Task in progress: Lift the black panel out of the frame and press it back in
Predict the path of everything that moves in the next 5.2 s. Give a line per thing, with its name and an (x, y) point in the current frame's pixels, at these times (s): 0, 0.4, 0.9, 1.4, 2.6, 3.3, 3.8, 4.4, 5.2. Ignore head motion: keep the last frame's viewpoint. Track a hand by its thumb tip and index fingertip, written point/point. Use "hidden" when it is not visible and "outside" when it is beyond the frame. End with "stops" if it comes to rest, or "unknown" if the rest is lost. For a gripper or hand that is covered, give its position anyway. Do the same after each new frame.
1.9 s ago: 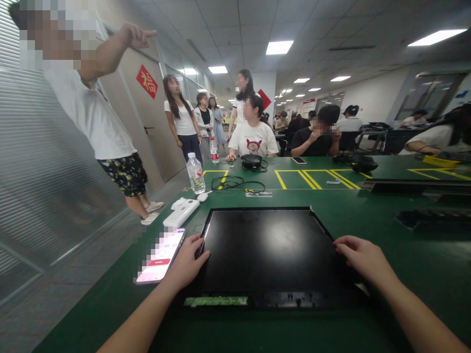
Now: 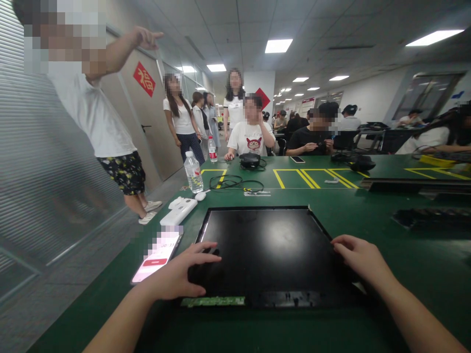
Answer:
left hand: (200, 292)/(221, 260) (201, 291)/(222, 267) (205, 256)/(211, 241) (196, 250)/(206, 242) (194, 249)/(196, 238) (195, 244)/(202, 237) (198, 238)/(196, 231) (204, 239)/(205, 232) (209, 239)/(208, 231)

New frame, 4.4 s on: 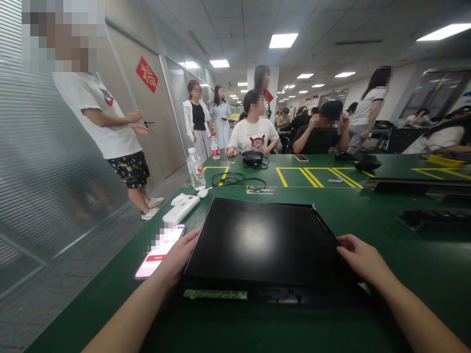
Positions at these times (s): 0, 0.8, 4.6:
black flat panel: (265, 238) (264, 238) (371, 222)
left hand: (207, 235)/(208, 228) (212, 236)/(211, 227) (211, 254)/(217, 246)
right hand: (339, 245)/(335, 242) (337, 245)/(334, 240) (381, 246)/(396, 245)

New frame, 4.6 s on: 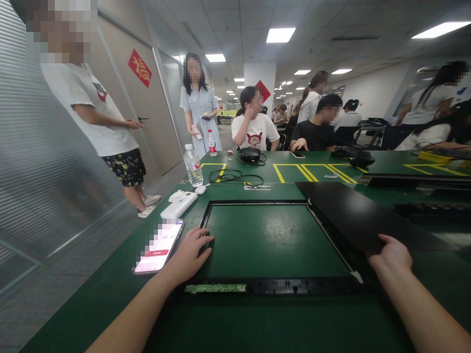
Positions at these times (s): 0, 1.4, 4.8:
black flat panel: (364, 215) (363, 215) (248, 230)
left hand: (210, 248)/(215, 240) (213, 238)/(211, 251) unknown
right hand: (373, 237)/(387, 236) (372, 237)/(386, 235) (331, 236)/(320, 229)

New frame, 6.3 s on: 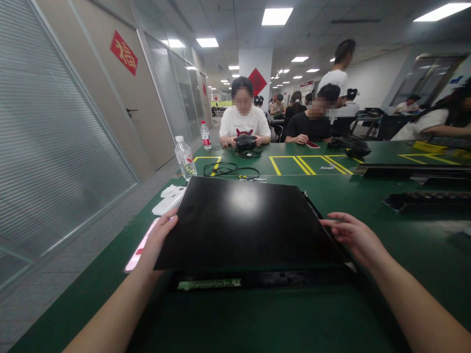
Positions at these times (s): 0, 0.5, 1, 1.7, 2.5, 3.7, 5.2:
black flat panel: (248, 221) (252, 222) (254, 224) (257, 227) stops
left hand: (183, 215)/(182, 210) (190, 217)/(188, 210) (193, 219)/(193, 213) (196, 223)/(197, 215) (197, 231)/(200, 216) stops
right hand: (330, 226)/(329, 216) (327, 226)/(329, 220) (329, 225)/(333, 222) (327, 225)/(332, 224) (328, 224)/(330, 225) (326, 230)/(326, 233) (323, 232)/(320, 235)

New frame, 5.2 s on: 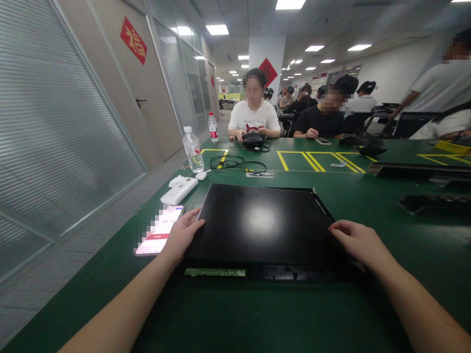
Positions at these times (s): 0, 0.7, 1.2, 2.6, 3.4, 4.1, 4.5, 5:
left hand: (205, 221)/(204, 208) (205, 222)/(204, 208) (205, 222)/(205, 208) (205, 224)/(206, 217) stops
right hand: (331, 229)/(328, 233) (333, 228)/(329, 232) (335, 228)/(330, 231) (335, 227)/(331, 230) stops

